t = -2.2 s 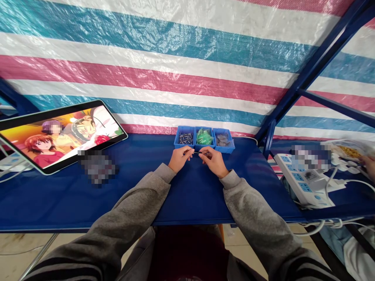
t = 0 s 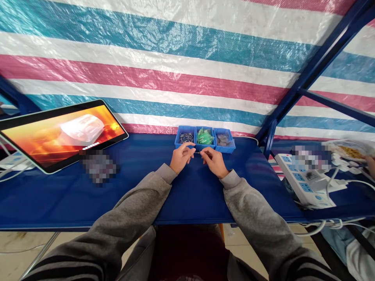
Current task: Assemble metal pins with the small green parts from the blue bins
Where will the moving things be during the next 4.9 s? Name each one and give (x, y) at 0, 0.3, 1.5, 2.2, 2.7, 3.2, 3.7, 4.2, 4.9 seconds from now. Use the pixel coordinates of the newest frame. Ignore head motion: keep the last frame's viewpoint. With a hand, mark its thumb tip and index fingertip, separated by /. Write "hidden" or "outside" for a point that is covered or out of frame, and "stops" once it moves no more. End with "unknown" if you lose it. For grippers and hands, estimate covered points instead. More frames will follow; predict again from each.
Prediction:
left hand: (196, 150)/(195, 147) (196, 150)/(194, 152) (195, 149)/(196, 150) (198, 152)/(197, 148) (198, 152)/(196, 152) (196, 150)/(193, 158) (195, 148)/(195, 154) (198, 153)/(198, 152) (194, 148)/(189, 153)

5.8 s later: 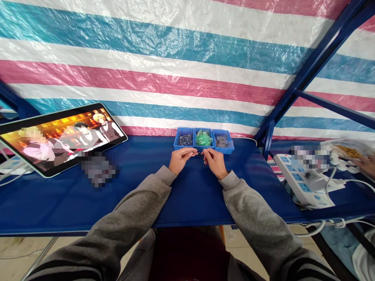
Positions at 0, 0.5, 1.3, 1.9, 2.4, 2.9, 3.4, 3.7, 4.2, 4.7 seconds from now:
left hand: (195, 152)/(197, 151) (196, 152)/(195, 154) (196, 152)/(196, 150) (188, 138)/(187, 137) (196, 156)/(196, 159) (196, 157)/(197, 160) (194, 153)/(196, 151) (196, 155)/(197, 157) (195, 152)/(194, 157) (196, 154)/(195, 154)
right hand: (204, 149)/(202, 157) (204, 149)/(202, 156) (200, 153)/(200, 158) (205, 155)/(207, 155) (205, 159)/(205, 159) (205, 157)/(204, 158) (199, 154)/(198, 157) (198, 154)/(198, 156) (199, 153)/(200, 154) (201, 151)/(201, 157)

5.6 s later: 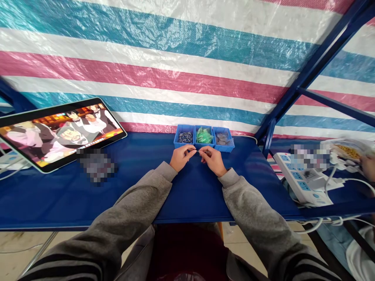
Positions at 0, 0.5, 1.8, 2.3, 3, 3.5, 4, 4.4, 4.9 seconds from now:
left hand: (196, 151)/(196, 151) (199, 152)/(197, 151) (196, 151)/(197, 147) (197, 151)/(196, 151) (197, 151)/(197, 149) (195, 150)/(194, 149) (195, 149)/(196, 148) (198, 151)/(197, 150) (189, 135)/(191, 135)
right hand: (199, 151)/(200, 153) (202, 148)/(202, 155) (196, 155)/(197, 157) (201, 149)/(202, 156) (199, 152)/(200, 157) (200, 151)/(199, 156) (198, 153)/(197, 153) (200, 150)/(201, 156) (208, 151)/(207, 150)

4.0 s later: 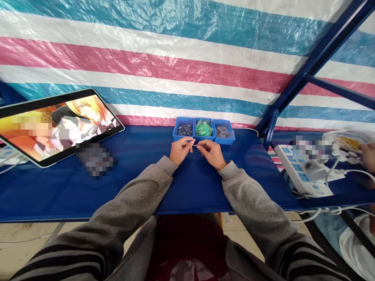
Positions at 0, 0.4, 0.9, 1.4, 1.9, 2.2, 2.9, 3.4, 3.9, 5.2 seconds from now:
left hand: (194, 142)/(196, 142) (197, 144)/(196, 143) (188, 128)/(190, 128) (188, 145)/(186, 145) (189, 146)/(190, 148) (186, 129)/(188, 130) (196, 147)/(196, 147) (194, 143)/(193, 146) (195, 143)/(194, 145) (196, 144)/(193, 150)
right hand: (197, 146)/(197, 146) (199, 143)/(201, 149) (207, 144)/(207, 143) (206, 149)/(207, 150) (206, 150)/(206, 150) (206, 151)/(206, 151) (202, 146)/(201, 148) (199, 145)/(200, 146) (200, 143)/(202, 146) (199, 144)/(201, 157)

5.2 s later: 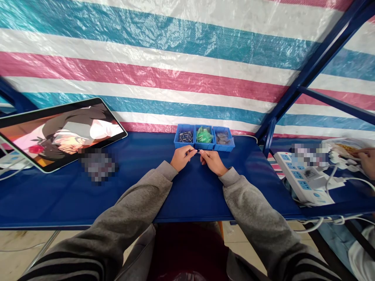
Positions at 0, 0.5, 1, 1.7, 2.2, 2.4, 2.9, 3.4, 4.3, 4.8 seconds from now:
right hand: (200, 150)/(202, 163) (196, 154)/(199, 157) (197, 154)/(200, 163) (200, 149)/(202, 155) (200, 149)/(203, 157) (201, 149)/(203, 159) (199, 152)/(201, 153) (200, 151)/(201, 153) (202, 149)/(203, 151) (203, 148)/(203, 150)

